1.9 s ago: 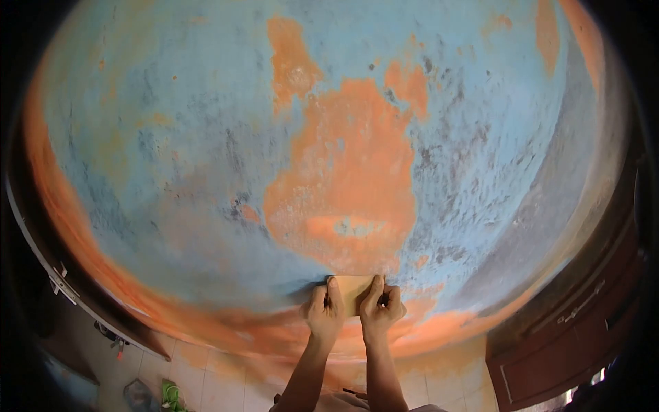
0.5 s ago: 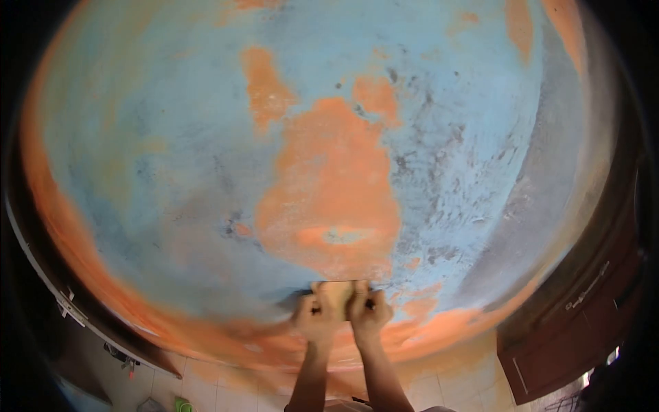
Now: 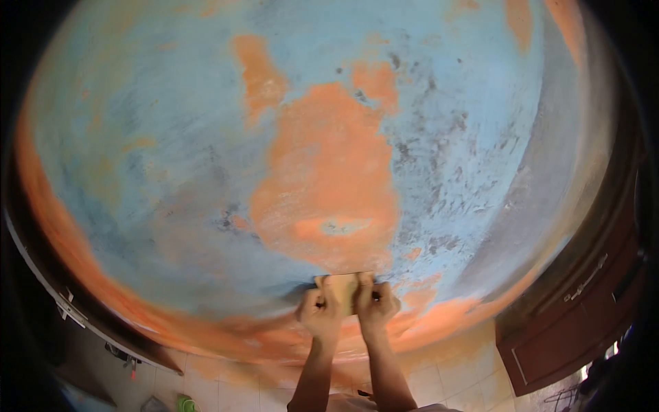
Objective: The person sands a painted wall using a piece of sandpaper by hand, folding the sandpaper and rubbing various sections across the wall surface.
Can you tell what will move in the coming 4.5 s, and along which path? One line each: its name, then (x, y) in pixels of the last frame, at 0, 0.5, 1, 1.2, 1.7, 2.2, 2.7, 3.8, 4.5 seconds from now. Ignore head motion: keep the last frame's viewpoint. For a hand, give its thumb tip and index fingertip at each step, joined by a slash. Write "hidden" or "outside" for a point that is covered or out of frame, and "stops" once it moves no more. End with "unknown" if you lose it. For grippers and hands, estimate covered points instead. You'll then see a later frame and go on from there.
tan sandpaper sheet: (342, 293) (325, 291) (326, 289) (319, 283) (320, 289) (311, 283) (321, 286) (334, 285) (336, 287)
left hand: (326, 279)/(325, 298) (311, 275)/(311, 293) (306, 272)/(305, 290) (302, 263)/(297, 281) (305, 267)/(297, 286) (299, 260)/(291, 279) (298, 265)/(291, 285) (311, 266)/(306, 288) (320, 266)/(313, 291)
right hand: (364, 275)/(369, 295) (347, 273)/(355, 295) (346, 273)/(354, 295) (339, 269)/(343, 291) (336, 274)/(340, 294) (331, 269)/(336, 291) (335, 273)/(337, 290) (349, 272)/(352, 283) (353, 272)/(358, 289)

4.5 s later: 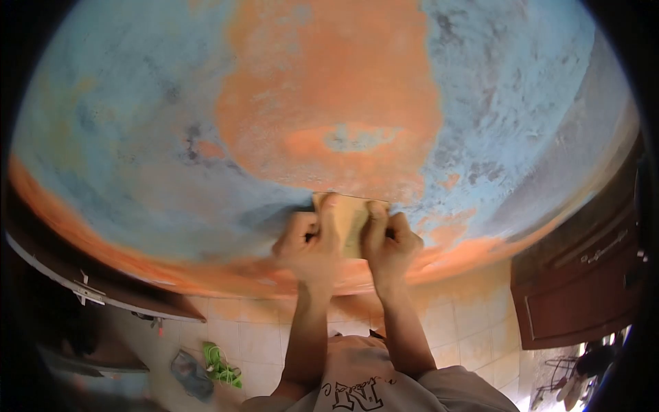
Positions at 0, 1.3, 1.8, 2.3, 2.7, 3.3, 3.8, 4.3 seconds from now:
tan sandpaper sheet: (351, 225) (353, 228) (346, 227) (350, 228) (338, 226) (371, 234) (358, 231) (350, 236)
left hand: (329, 198)/(320, 231) (329, 202)/(322, 233) (328, 203)/(321, 232) (328, 205)/(322, 233) (311, 201)/(308, 228) (347, 209)/(340, 241) (332, 207)/(326, 239) (327, 207)/(321, 238)
right hand: (372, 204)/(378, 226) (375, 203)/(381, 228) (375, 209)/(381, 225) (378, 204)/(381, 228) (366, 204)/(374, 229) (393, 214)/(397, 230) (386, 212)/(392, 232) (376, 216)/(379, 229)

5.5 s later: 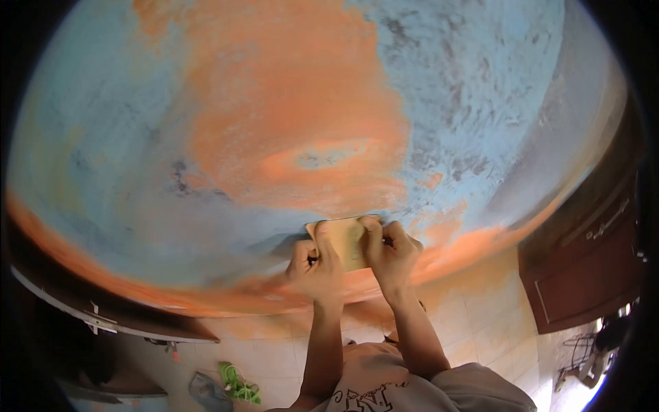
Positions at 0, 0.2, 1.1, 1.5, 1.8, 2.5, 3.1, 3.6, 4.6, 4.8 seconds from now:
tan sandpaper sheet: (346, 243) (331, 244) (347, 243) (369, 237) (405, 234) (369, 235) (383, 234) (389, 231) (394, 227) (421, 210)
left hand: (316, 228)/(316, 256) (308, 226)/(310, 255) (324, 223)/(322, 251) (347, 218)/(351, 245) (374, 222)/(377, 246) (350, 222)/(347, 250) (357, 223)/(352, 255) (369, 219)/(361, 252) (373, 215)/(366, 250) (401, 193)/(387, 233)
right hand: (367, 218)/(375, 240) (357, 219)/(367, 241) (371, 219)/(376, 239) (388, 213)/(395, 228) (424, 210)/(432, 230) (395, 213)/(399, 231) (399, 212)/(409, 232) (397, 213)/(411, 233) (416, 208)/(422, 227) (437, 187)/(443, 213)

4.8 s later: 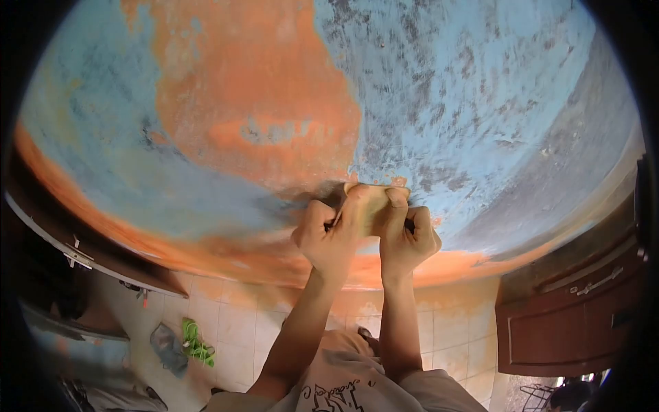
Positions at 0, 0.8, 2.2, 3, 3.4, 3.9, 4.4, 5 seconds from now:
tan sandpaper sheet: (373, 210) (387, 202) (370, 211) (351, 202) (346, 198) (340, 202) (339, 190) (326, 184)
left hand: (355, 188)/(330, 225) (370, 177)/(339, 218) (351, 185)/(325, 223) (331, 175)/(303, 220) (320, 165)/(298, 207) (314, 174)/(294, 216) (311, 165)/(289, 209) (296, 156)/(276, 207)
right hand: (397, 191)/(399, 220) (411, 183)/(415, 221) (398, 186)/(403, 222) (380, 176)/(391, 211) (379, 174)/(387, 203) (367, 180)/(379, 210) (372, 170)/(388, 211) (359, 166)/(379, 203)

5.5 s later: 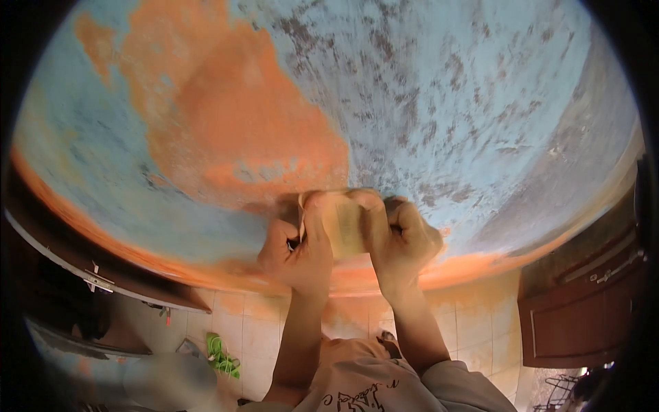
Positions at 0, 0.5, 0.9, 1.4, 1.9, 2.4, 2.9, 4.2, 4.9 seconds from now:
tan sandpaper sheet: (341, 222) (346, 223) (348, 228) (349, 222) (332, 228) (317, 201) (329, 221) (340, 228) (352, 221)
left hand: (314, 198)/(298, 244) (315, 202)/(304, 245) (318, 200)/(301, 245) (319, 198)/(304, 245) (308, 203)/(292, 245) (286, 188)/(272, 232) (306, 207)/(291, 245) (318, 204)/(303, 245) (330, 208)/(324, 242)
right hand: (371, 197)/(393, 229) (376, 193)/(397, 228) (376, 200)/(395, 229) (374, 196)/(393, 230) (355, 202)/(377, 234) (330, 218)/(358, 244) (327, 226)/(347, 256) (356, 232)/(369, 263) (379, 235)/(394, 242)

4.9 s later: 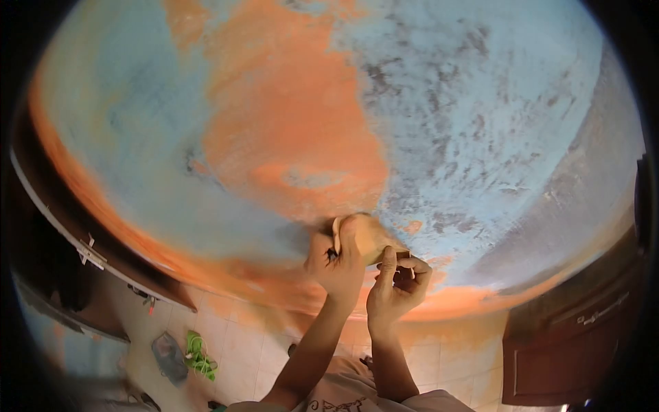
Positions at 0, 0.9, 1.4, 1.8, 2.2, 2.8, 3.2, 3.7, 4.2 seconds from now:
tan sandpaper sheet: (366, 238) (392, 255) (397, 257) (395, 264) (423, 255) (390, 266) (412, 271) (418, 265) (445, 258)
left hand: (348, 223)/(337, 254) (370, 247)/(357, 248) (385, 256)/(375, 253) (385, 271)/(383, 265) (369, 283)/(351, 261) (391, 280)/(384, 264) (388, 272)/(387, 257) (391, 280)/(393, 280) (409, 270)/(413, 270)
right hand: (388, 253)/(400, 261) (417, 244)/(422, 237) (420, 232)/(421, 243) (416, 250)/(418, 252) (420, 241)/(438, 243) (398, 260)/(412, 262) (380, 308)/(390, 297) (388, 290)/(402, 263) (424, 273)/(421, 257)

